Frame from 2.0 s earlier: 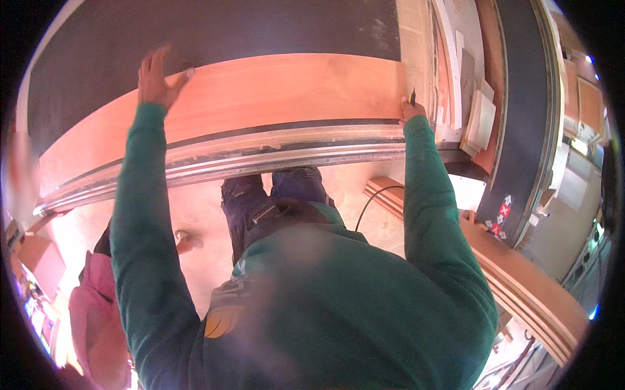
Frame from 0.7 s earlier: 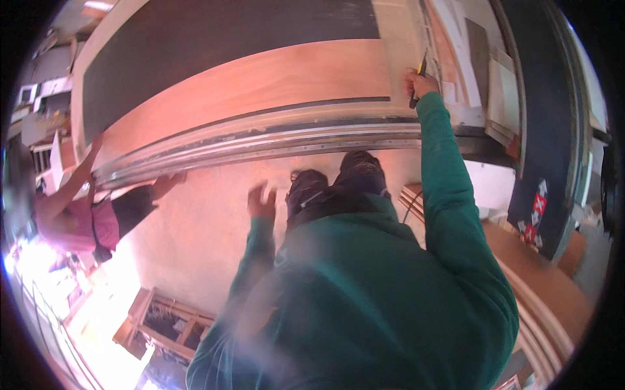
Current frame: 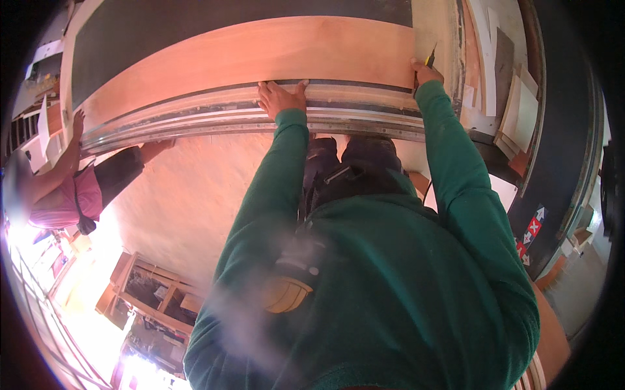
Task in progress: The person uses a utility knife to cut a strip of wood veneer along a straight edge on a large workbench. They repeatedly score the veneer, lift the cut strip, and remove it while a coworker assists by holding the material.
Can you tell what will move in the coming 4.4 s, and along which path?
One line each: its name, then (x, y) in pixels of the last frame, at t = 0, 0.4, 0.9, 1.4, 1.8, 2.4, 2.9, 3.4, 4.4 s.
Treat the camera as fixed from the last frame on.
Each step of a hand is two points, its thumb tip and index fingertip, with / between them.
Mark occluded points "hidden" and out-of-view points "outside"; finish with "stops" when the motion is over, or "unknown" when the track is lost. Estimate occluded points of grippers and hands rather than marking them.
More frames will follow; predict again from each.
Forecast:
yellow and black utility knife: (428, 64) (429, 66) (428, 66) (431, 64) (426, 61) (427, 68) (433, 62) (422, 65) (410, 75)
long plywood strip: (239, 55) (236, 55) (243, 55) (245, 55) (233, 56) (225, 54) (212, 54) (264, 53) (237, 56)
left hand: (306, 84)/(267, 81) (306, 84)/(269, 81) (304, 85)/(269, 81) (306, 85)/(266, 82) (305, 84)/(267, 82) (310, 81)/(273, 77) (314, 78)/(277, 74) (306, 77)/(272, 78) (302, 84)/(268, 80)
right hand: (413, 60)/(416, 62) (414, 60)/(417, 64) (413, 60)/(417, 64) (416, 59)/(415, 65) (412, 59)/(414, 66) (421, 52)/(416, 61) (420, 50)/(421, 61) (410, 82)/(416, 62) (401, 90)/(410, 65)

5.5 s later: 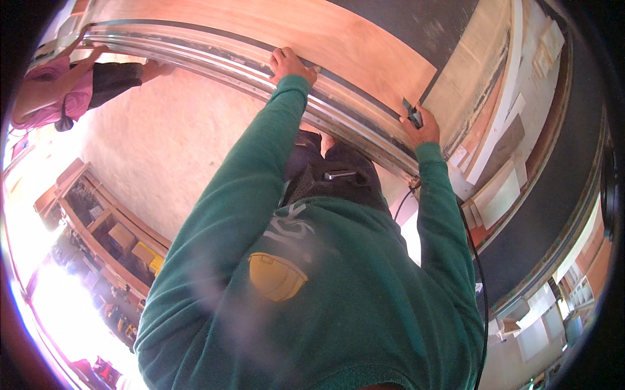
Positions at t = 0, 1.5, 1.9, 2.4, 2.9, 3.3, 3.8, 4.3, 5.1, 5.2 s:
yellow and black utility knife: (412, 113) (414, 109) (411, 111) (412, 112) (480, 122) (541, 132) (406, 113) (358, 193) (408, 166) (410, 156)
long plywood strip: (269, 18) (291, 20) (294, 20) (283, 20) outside stops
left hand: (315, 68)/(287, 50) (356, 119)/(353, 95) (362, 117)/(354, 90) (355, 115)/(351, 98) (278, 105)/(278, 97) (292, 80)/(296, 71) (268, 43)/(270, 41) (315, 26)/(310, 10) (253, 127)/(244, 118) (249, 149)/(240, 140)
right hand: (402, 120)/(416, 107) (401, 119)/(418, 100) (401, 121)/(415, 102) (400, 120)/(414, 104) (478, 116)/(479, 103) (544, 116)/(538, 108) (400, 122)/(408, 119) (347, 194)/(351, 200) (395, 164)/(406, 166) (397, 159)/(408, 160)

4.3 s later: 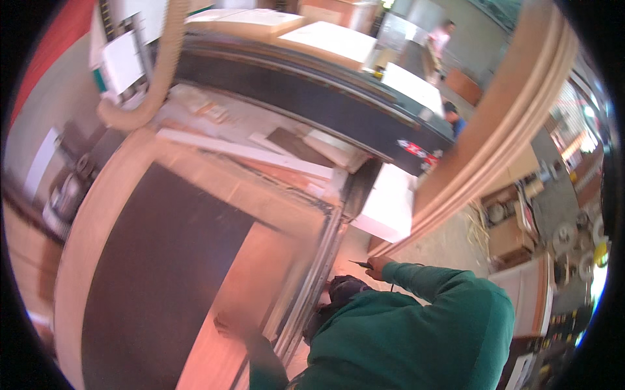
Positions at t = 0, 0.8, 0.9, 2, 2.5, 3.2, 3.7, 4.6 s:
yellow and black utility knife: (363, 264) (334, 232) (326, 232) (222, 217) (224, 222) (233, 239) stops
left hand: (234, 309)/(221, 312) (321, 350)/(314, 358) (340, 351)/(333, 360) (231, 307)/(228, 334) stops
right hand: (366, 273)/(370, 267) (335, 242)/(335, 233) (330, 242)/(330, 232) (225, 229)/(226, 212) (224, 226)/(222, 217) (242, 240)/(235, 233) stops

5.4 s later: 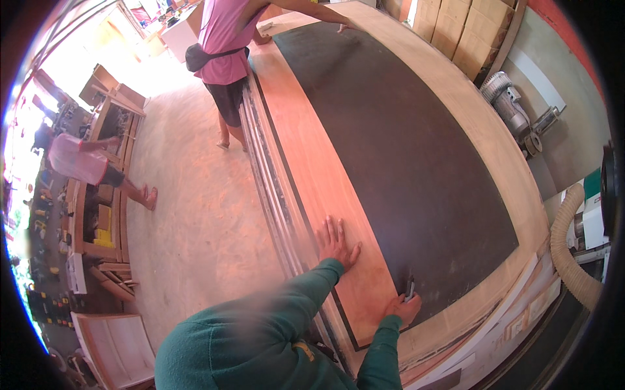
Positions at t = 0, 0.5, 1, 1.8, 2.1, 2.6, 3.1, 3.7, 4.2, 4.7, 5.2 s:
yellow and black utility knife: (409, 290) (410, 288) (410, 288) (408, 289) (410, 277) (415, 344) (410, 352) (403, 354) stops
left hand: (359, 244)/(339, 219) (358, 244)/(339, 220) (358, 244)/(339, 220) (356, 244)/(339, 219) (351, 229)/(332, 205) (353, 233)/(335, 210) (358, 238)/(341, 215) (351, 299)/(363, 290) outside outside outside
right hand: (404, 297)/(414, 295) (403, 296)/(414, 295) (405, 296)/(414, 295) (398, 296)/(408, 292) (397, 286)/(406, 285) (404, 338)/(406, 348) (400, 353)/(402, 365) (284, 373)/(301, 375) outside unknown

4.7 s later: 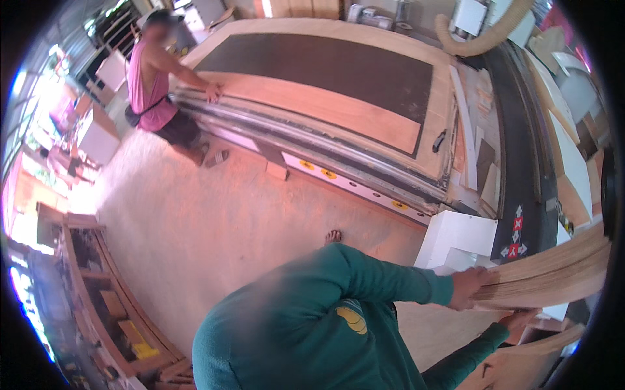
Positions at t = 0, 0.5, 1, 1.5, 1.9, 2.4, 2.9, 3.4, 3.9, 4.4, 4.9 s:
long plywood strip: (547, 262) (536, 283) (523, 304) (455, 156) (402, 101) (343, 86) (299, 71) (303, 72) (303, 75) stops
left hand: (468, 307)/(488, 270) (473, 326)/(486, 280) (440, 312)/(445, 298) (385, 195)/(397, 198) (339, 93)/(358, 107) (301, 58)/(325, 70) (269, 56)/(282, 61) (271, 62)/(280, 62) (267, 68)/(274, 71) (266, 72)/(272, 73) (275, 79)/(267, 88)
right hand: (541, 310)/(539, 301) (530, 315)/(526, 309) (506, 325)/(504, 323) (476, 180)/(483, 183) (394, 319)/(398, 326) (388, 236)/(401, 240) (427, 216)/(443, 213) (480, 173)/(487, 161) (457, 117)/(462, 134) (443, 108)/(450, 127) (435, 112)/(444, 130)

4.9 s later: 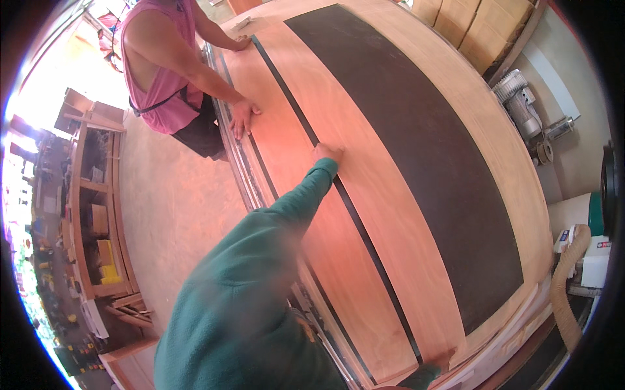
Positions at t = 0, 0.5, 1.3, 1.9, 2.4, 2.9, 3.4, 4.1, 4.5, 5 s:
long plywood strip: (376, 185) (371, 182) (372, 193) (391, 230) (372, 195) (367, 188) (369, 182) (379, 182) (387, 164) (390, 145)
left hand: (342, 148)/(323, 150) (337, 150)/(325, 155) (337, 153)/(325, 155) (343, 222)/(372, 183) (353, 226)/(370, 184) (358, 227)/(375, 186) (358, 228)/(376, 187) (356, 183)/(342, 161) (365, 151)/(355, 145) (377, 126)/(360, 132)
right hand: (456, 350)/(445, 361) (449, 341)/(436, 357) (451, 340)/(437, 353) (438, 347)/(432, 348) (439, 350)/(436, 345) (440, 345)/(440, 348) (442, 344)/(440, 352) (458, 354)/(448, 362) (480, 362)/(475, 367) (564, 236)/(576, 227)

